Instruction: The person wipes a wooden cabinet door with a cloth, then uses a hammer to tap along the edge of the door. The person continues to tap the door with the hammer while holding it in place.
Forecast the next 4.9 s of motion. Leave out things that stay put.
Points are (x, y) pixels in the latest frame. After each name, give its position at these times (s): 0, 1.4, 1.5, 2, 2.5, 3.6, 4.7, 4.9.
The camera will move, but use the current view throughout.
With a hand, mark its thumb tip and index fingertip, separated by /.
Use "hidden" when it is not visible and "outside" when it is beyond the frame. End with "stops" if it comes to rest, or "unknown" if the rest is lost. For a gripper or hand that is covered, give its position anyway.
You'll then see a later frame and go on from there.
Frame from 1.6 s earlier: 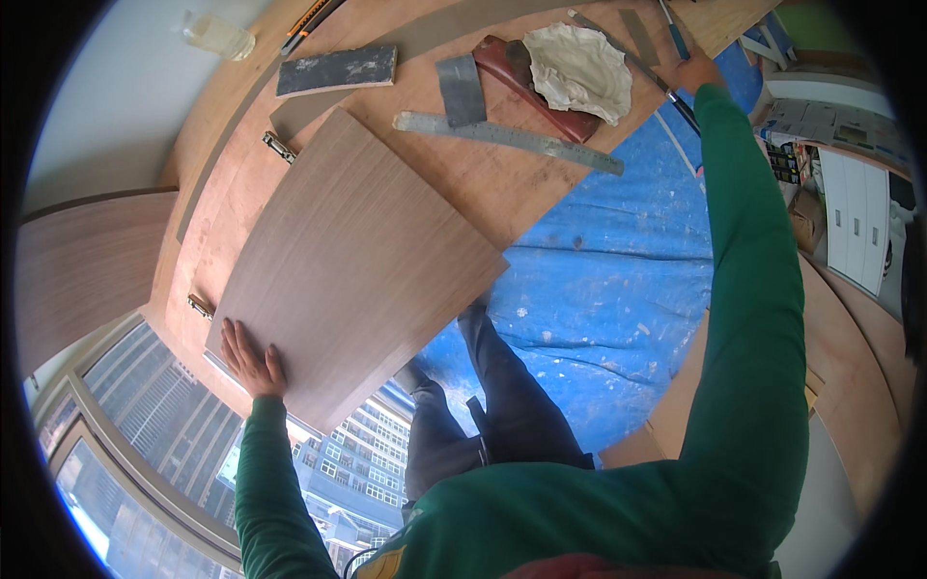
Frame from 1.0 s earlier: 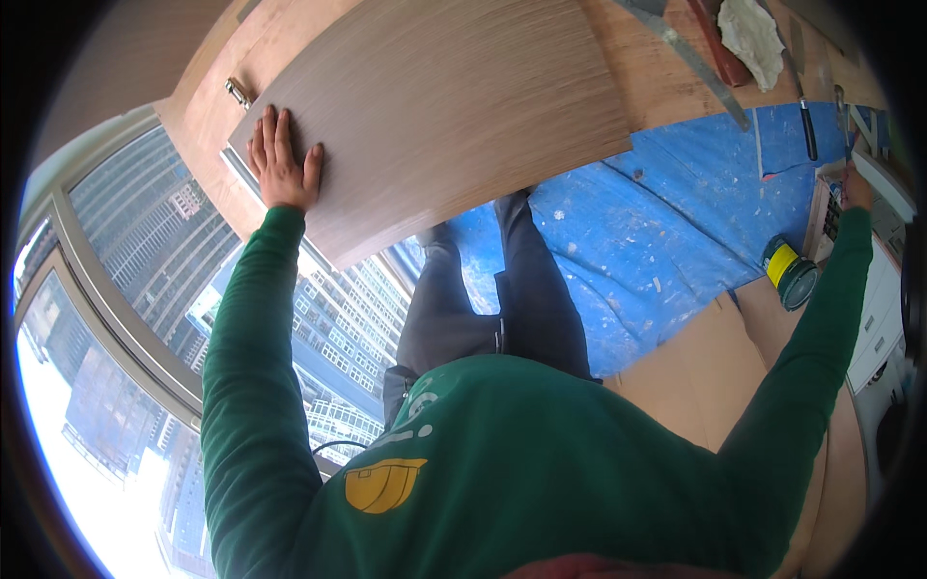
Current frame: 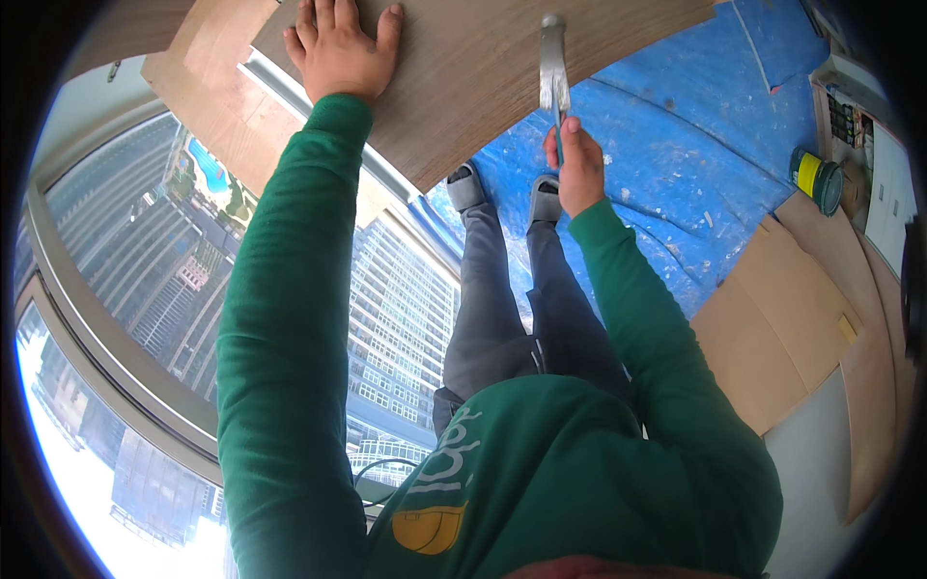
claw hammer with teal handle: (558, 116) (568, 77) (534, 96) (492, 124) (412, 189) (434, 178) (603, 47) (654, 34)
right hand: (573, 115)/(550, 151) (562, 91)/(546, 120) (535, 112)/(525, 138) (491, 140)/(488, 158) (424, 200)/(431, 209) (440, 181)/(436, 186) (597, 61)/(572, 67) (654, 46)/(621, 57)

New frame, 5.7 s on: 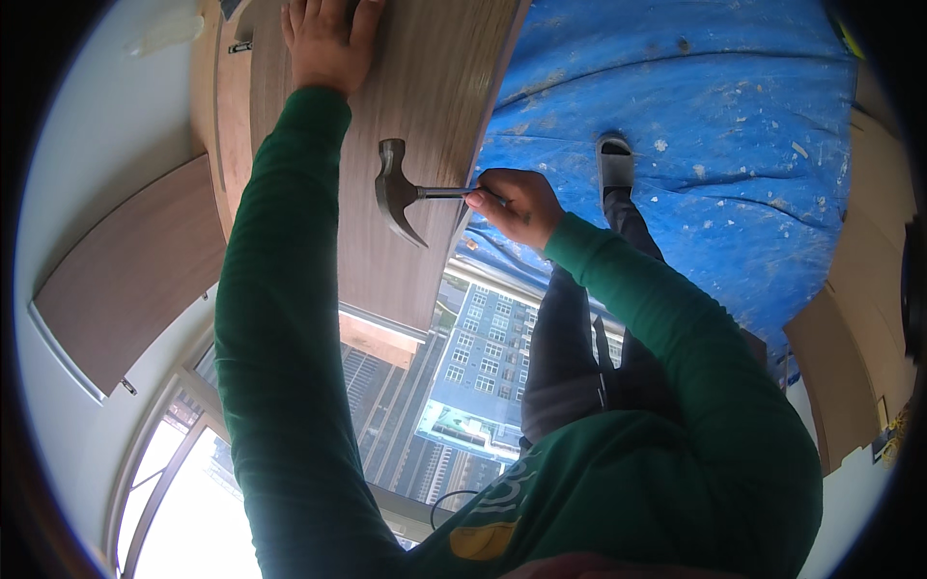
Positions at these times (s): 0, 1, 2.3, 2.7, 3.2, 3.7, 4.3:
claw hammer with teal handle: (452, 193) (452, 147) (504, 40) outside (676, 108) (534, 210) (512, 221)
left hand: outside outside outside (386, 1)/outside outside (423, 116)/(409, 64) (427, 118)/(411, 64)
right hand: (465, 199)/(487, 206) (466, 149)/(475, 162) (512, 46)/(507, 82) (522, 5)/(513, 32) (681, 88)/(655, 104) (555, 158)/(525, 183) (532, 175)/(509, 204)

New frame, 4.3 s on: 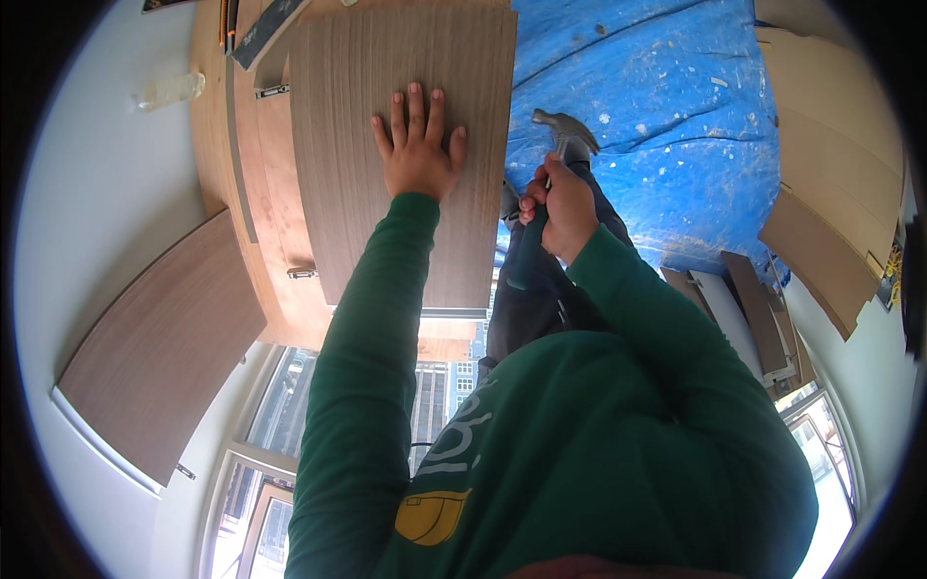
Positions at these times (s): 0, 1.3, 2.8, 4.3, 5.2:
claw hammer with teal handle: (545, 188) (663, 236) (788, 115) hidden hidden
left hand: (457, 130)/(436, 91) (458, 128)/(436, 89) (512, 104)/(500, 60) (693, 88)/(701, 99) outside
right hand: (549, 153)/(540, 176) (649, 210)/(653, 228) (774, 132)/(778, 139) unknown

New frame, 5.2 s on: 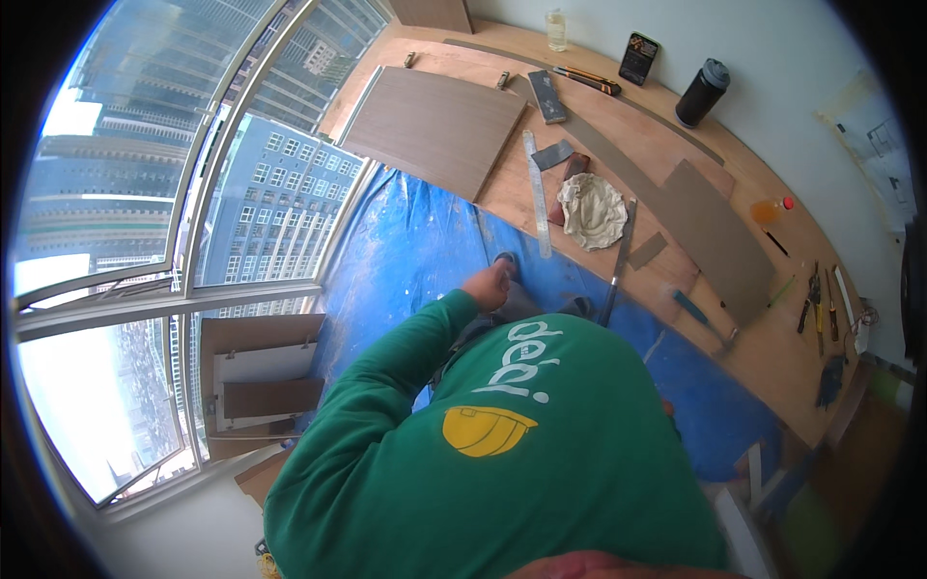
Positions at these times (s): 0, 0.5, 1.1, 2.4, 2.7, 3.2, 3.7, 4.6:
long metal file with black handle: (620, 261) (620, 261) (616, 261) (295, 237) (320, 317) (319, 349) (296, 317) (306, 236)
left hand: (511, 285)/(504, 286) (513, 277)/(513, 280) (409, 328)/(404, 328) (369, 235)/(382, 240) (356, 188)/(364, 191) (365, 135)/(370, 150) (369, 144)/(377, 156) (357, 157)/(363, 141)
right hand: (649, 392)/(648, 395) (639, 397)/(640, 395) (599, 290)/(620, 287) (363, 278)/(359, 289) (360, 348)/(355, 354) (340, 380)/(336, 384) (318, 356)/(315, 361) (324, 277)/(320, 283)

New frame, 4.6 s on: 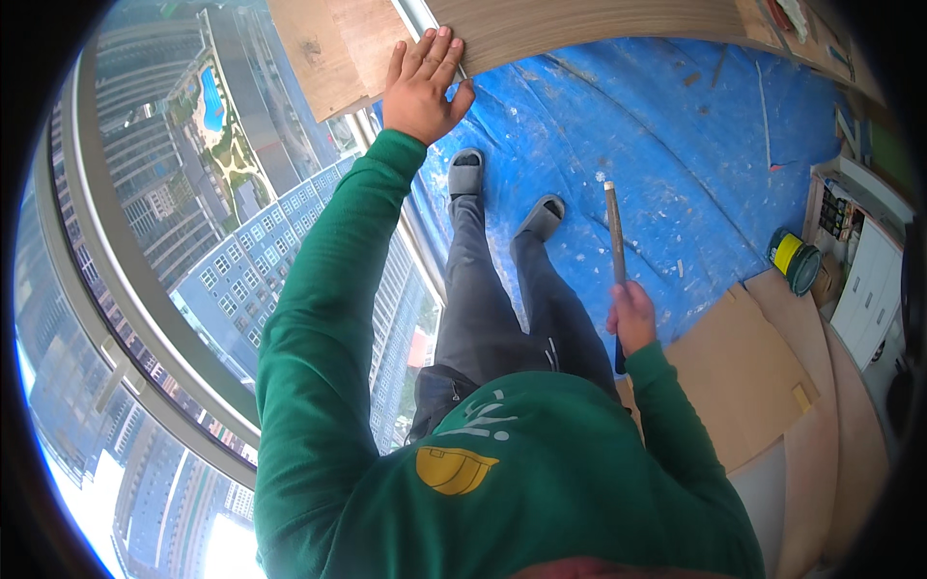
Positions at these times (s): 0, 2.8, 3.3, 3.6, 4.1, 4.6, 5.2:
long metal file with black handle: (618, 268) (493, 91) (491, 110) (490, 77) (486, 94) (488, 89) (513, 52)
right hand: (615, 283)/(611, 296) (490, 111)/(485, 142) (486, 130)/(484, 157) (485, 95)/(483, 122) (485, 112)/(483, 136) (486, 107)/(485, 138) (508, 72)/(495, 107)

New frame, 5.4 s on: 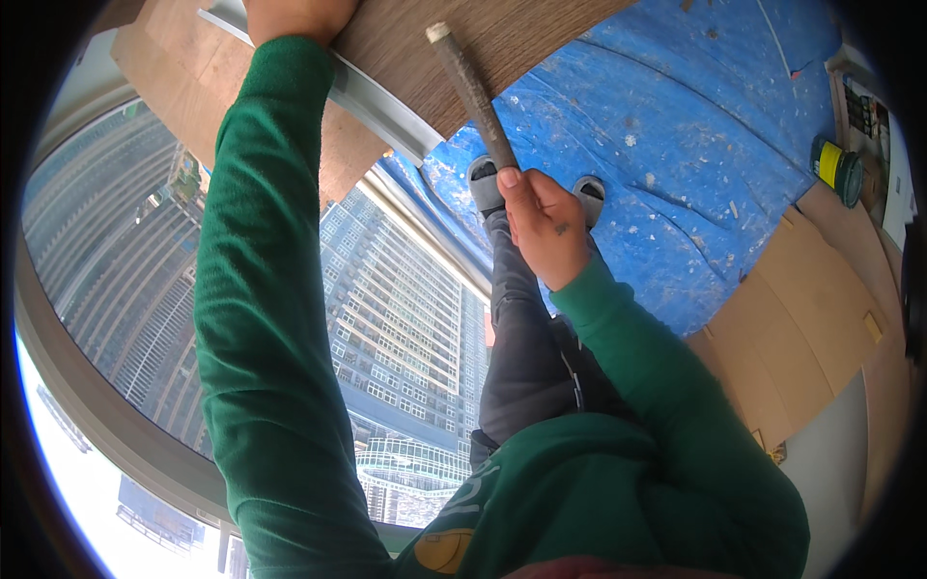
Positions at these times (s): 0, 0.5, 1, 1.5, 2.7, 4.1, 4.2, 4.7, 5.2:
long metal file with black handle: (494, 138) (494, 146) (518, 130) (518, 98) (570, 82) (530, 124) (530, 106) (549, 29) (569, 3)
right hand: (504, 163)/(508, 200) (507, 172)/(508, 204) (524, 153)/(526, 181) (528, 119)/(525, 149) (562, 118)/(553, 157) (544, 156)/(540, 185) (549, 129)/(542, 162) (556, 69)/(540, 109) (574, 39)/(552, 81)

